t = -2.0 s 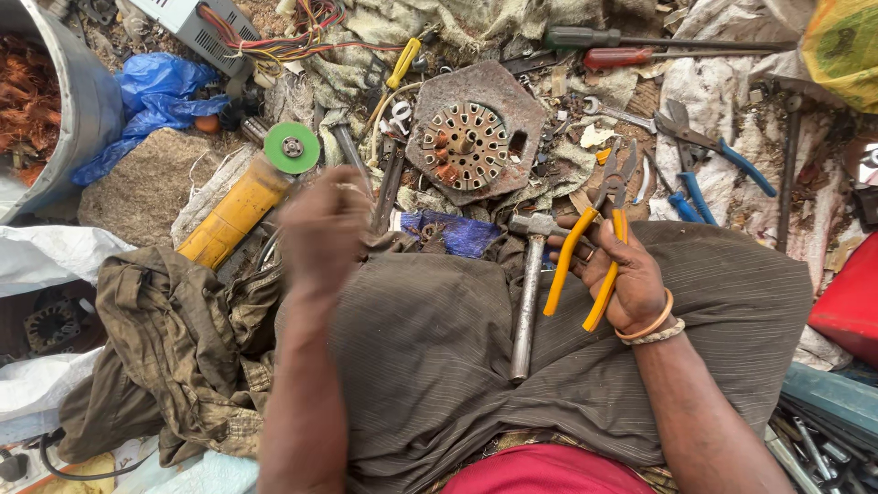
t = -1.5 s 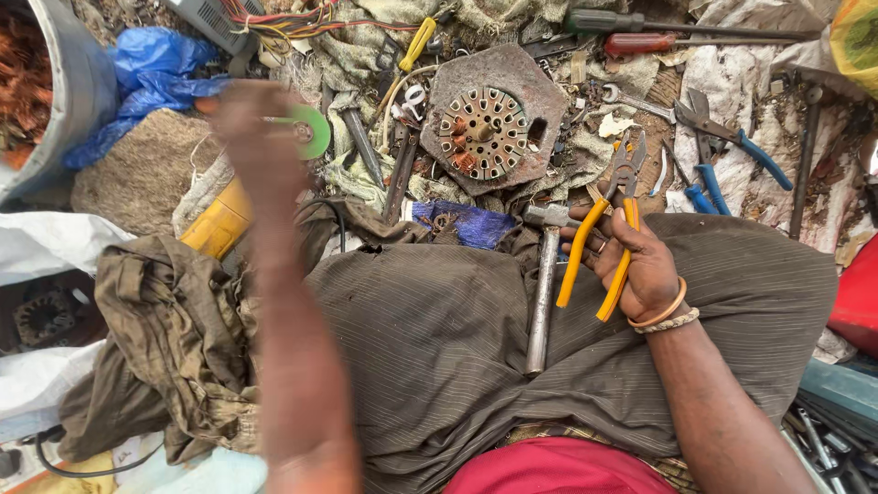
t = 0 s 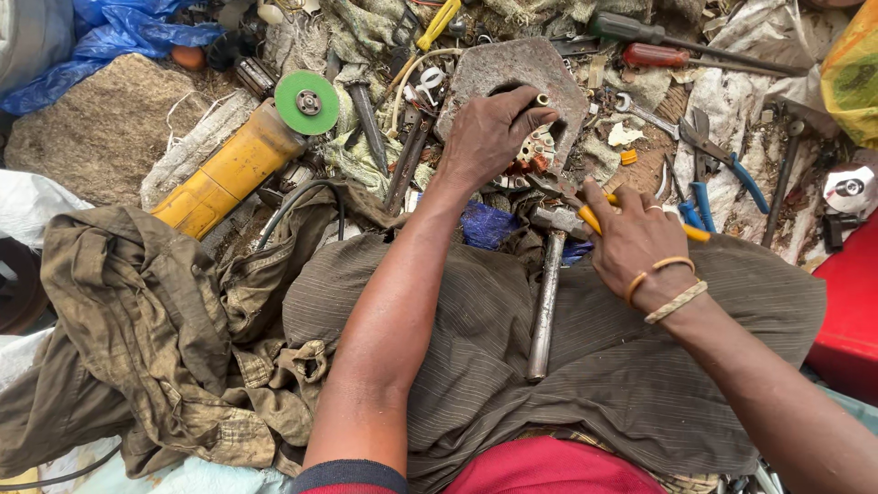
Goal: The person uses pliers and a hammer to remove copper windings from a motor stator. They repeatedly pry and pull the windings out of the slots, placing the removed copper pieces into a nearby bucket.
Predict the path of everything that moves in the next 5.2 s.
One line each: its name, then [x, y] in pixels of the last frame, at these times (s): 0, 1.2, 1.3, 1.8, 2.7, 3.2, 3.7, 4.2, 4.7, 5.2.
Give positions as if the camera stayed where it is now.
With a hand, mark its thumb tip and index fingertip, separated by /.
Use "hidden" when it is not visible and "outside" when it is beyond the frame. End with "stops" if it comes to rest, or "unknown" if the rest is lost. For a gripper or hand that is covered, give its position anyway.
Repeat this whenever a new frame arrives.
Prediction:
yellow-handled pliers: [604, 210] [581, 206] [602, 202] [520, 313] [561, 270] [526, 233] [532, 229] [533, 323] [557, 335] [667, 183]
copper winding clump: [525, 155] [568, 132] [601, 127] [491, 266] hidden hidden hidden hidden hidden hidden
copper winding clump: [535, 138] [535, 138] [535, 138] [535, 138] hidden hidden [518, 166] [529, 269] hidden hidden
left hand: [554, 115]/[538, 116] [548, 118]/[534, 117] [542, 121]/[531, 116] [496, 209]/[484, 232] [483, 112]/[482, 84] [546, 134]/[548, 118] [543, 133]/[547, 117] [524, 211]/[512, 222] unknown
right hand: [590, 226]/[588, 179] [571, 201]/[566, 206] [586, 201]/[577, 201] [495, 314]/[492, 312] [558, 276]/[534, 261] [527, 221]/[505, 214] [515, 234]/[521, 224] [515, 313]/[502, 321] [560, 323]/[523, 306] [677, 162]/[645, 152]

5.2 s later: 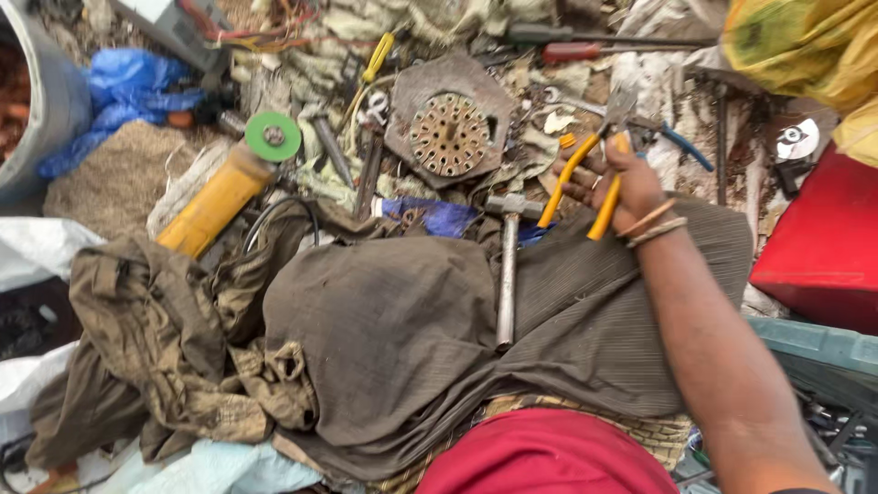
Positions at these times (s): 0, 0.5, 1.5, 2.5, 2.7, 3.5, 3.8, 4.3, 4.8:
yellow-handled pliers: [595, 158] [576, 171] [574, 190] stops
mostly bare slotted stator: [449, 134] [449, 134] [445, 138] [26, 373] hidden hidden hidden hidden hidden
left hand: [384, 205]/[377, 211] [359, 305]/[358, 289] [343, 197]/[322, 188] [341, 175]/[226, 128] [784, 255]/[801, 175] [418, 382]/[406, 382] [415, 308]/[407, 296] [351, 143]/[347, 137] [376, 152]/[374, 152]
right hand: [611, 141]/[585, 138] [577, 150]/[597, 130] [458, 121]/[467, 120] [386, 207]/[381, 197] [346, 221]/[336, 213] [572, 128]/[576, 121] [542, 146]/[547, 140] [523, 172]/[526, 161] outside

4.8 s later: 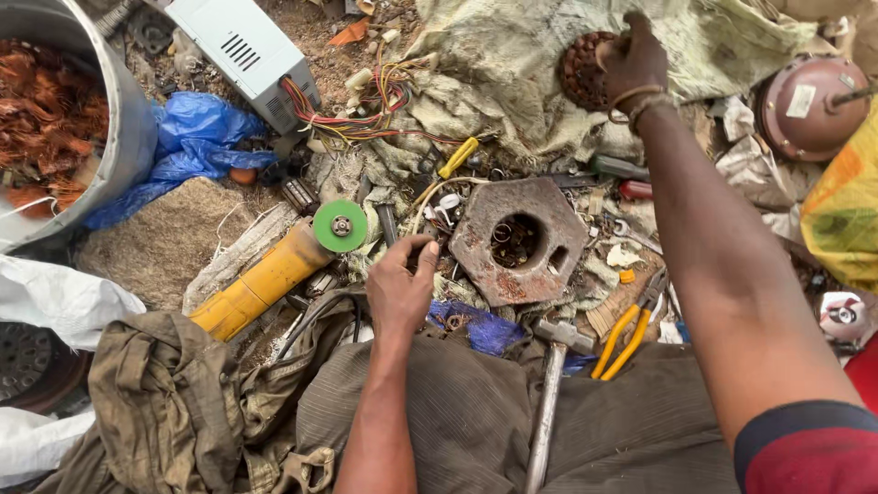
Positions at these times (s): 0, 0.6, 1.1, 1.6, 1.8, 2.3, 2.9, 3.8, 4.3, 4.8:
copper-wound stator: [594, 70] [601, 142] [524, 247] [534, 228] [533, 228] [526, 259] [526, 259] [524, 261] [527, 266] [528, 252]
blue-handled screwdriver: [682, 319] [682, 319] [682, 319] [682, 319] [682, 319] [682, 319] [670, 302] [611, 319] [615, 329] [596, 313]
left hand: [433, 246]/[430, 240] [441, 236]/[439, 229] [494, 253]/[491, 222] [484, 268]/[488, 243] [478, 262]/[479, 243] [466, 253]/[465, 240] [478, 265]/[462, 260] [530, 229]/[516, 215] [536, 222]/[525, 226] [535, 201]/[524, 214]
right hand: [616, 33]/[632, 10] [658, 103]/[655, 100] [558, 194]/[551, 194] [544, 245]/[578, 214] [544, 243]/[567, 215] [610, 304]/[593, 284] [663, 299]/[670, 294] [607, 324]/[609, 305] [612, 339]/[615, 317] [587, 323]/[591, 296]

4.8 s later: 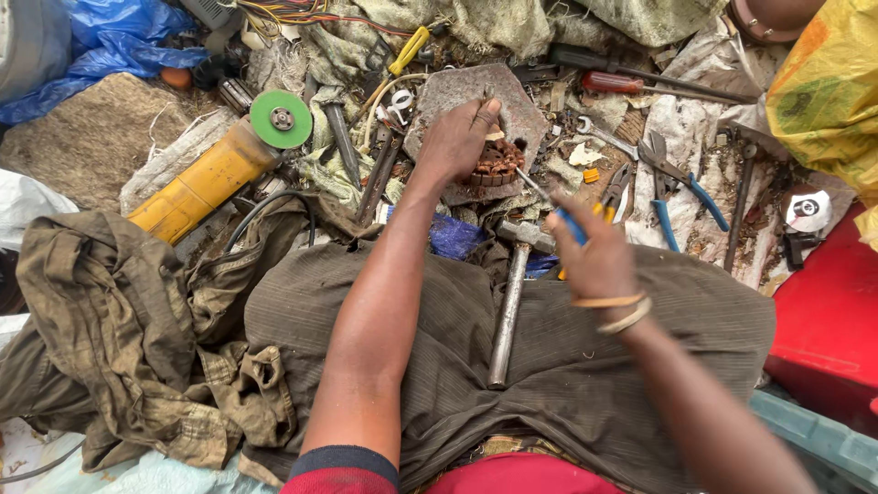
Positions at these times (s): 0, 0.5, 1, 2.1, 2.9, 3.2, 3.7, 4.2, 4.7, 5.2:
blue-handled screwdriver: [556, 207] [562, 191] [561, 205] [552, 173] [530, 212] [538, 211] [545, 149] [578, 196] [571, 194] [571, 195]
left hand: [496, 102]/[488, 124] [494, 115]/[486, 133] [496, 108]/[489, 129] [498, 112]/[491, 133] [497, 99]/[484, 131] [496, 107]/[484, 122] [499, 103]/[490, 108] [494, 109]/[489, 125] [512, 112]/[487, 131] [512, 109]/[490, 120]
right hand: [550, 223]/[554, 198] [553, 207]/[554, 188] [555, 222]/[554, 196] [544, 185]/[543, 176] [519, 216]/[525, 191] [534, 221]/[532, 197] [544, 164]/[529, 154] [567, 211]/[573, 185] [565, 214]/[569, 197] [566, 206]/[566, 189]

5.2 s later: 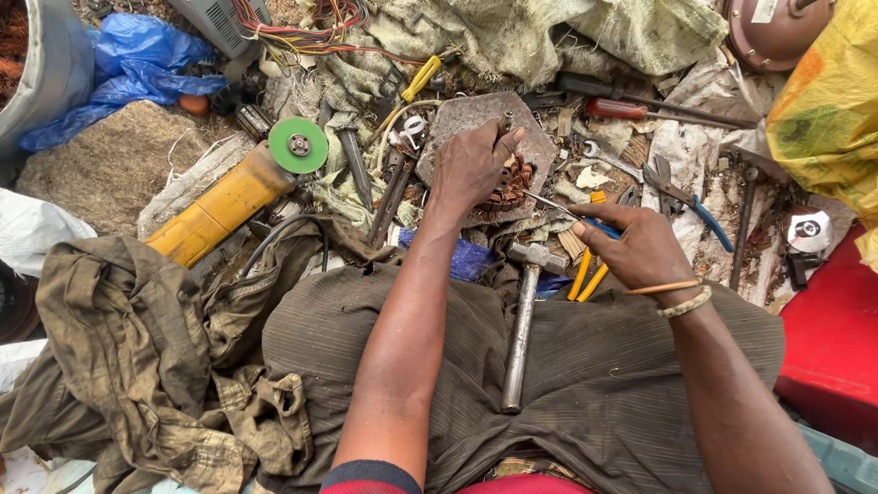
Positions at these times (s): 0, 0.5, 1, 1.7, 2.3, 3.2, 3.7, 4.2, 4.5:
blue-handled screwdriver: [580, 217] [578, 214] [565, 215] [579, 232] [526, 249] [573, 236] [562, 235] [570, 213] [567, 178]
left hand: [521, 133]/[499, 143] [518, 131]/[500, 141] [515, 133]/[498, 145] [526, 135]/[501, 150] [524, 129]/[504, 133] [524, 141]/[501, 165] [524, 130]/[502, 151] [517, 131]/[504, 144] [522, 134]/[509, 140]
right hand: [576, 228]/[575, 210] [573, 227]/[567, 207] [553, 229]/[551, 210] [574, 249]/[576, 226] [521, 249]/[537, 225] [571, 252]/[572, 229] [551, 245]/[554, 223] [556, 223]/[550, 202] [563, 195]/[556, 183]

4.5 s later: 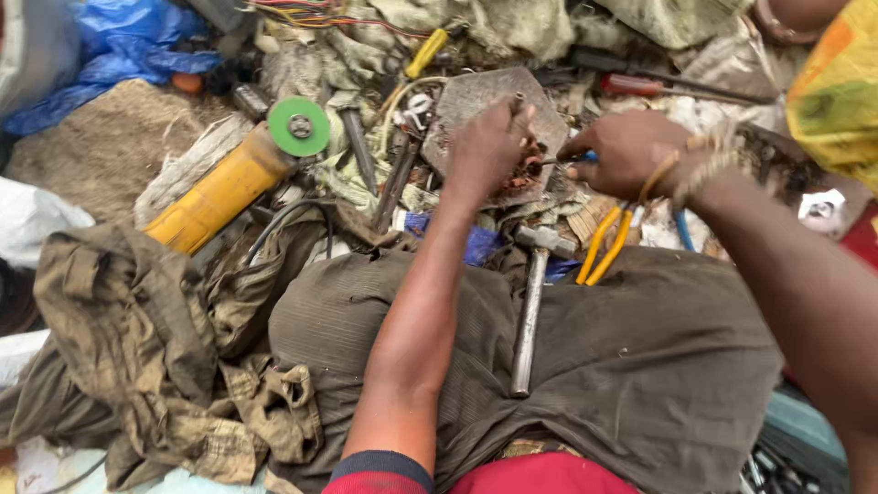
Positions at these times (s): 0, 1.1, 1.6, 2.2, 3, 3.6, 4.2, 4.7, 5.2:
blue-handled screwdriver: [579, 158] [548, 212] [593, 209] [600, 207] [577, 224] [565, 220] [588, 229] [570, 210] [577, 235]
left hand: [533, 111]/[518, 118] [521, 87]/[514, 115] [509, 97]/[502, 78] [540, 105]/[507, 129] [538, 112]/[511, 113] [541, 100]/[510, 123] [533, 115]/[508, 126] [518, 101]/[503, 110] [524, 105]/[500, 121]
right hand: [575, 175]/[567, 162] [536, 213]/[555, 185] [586, 223]/[587, 202] [590, 219]/[591, 199] [566, 232]/[570, 208] [550, 224]/[557, 197] [579, 242]/[584, 219] [556, 205]/[564, 183] [563, 247]/[573, 224]

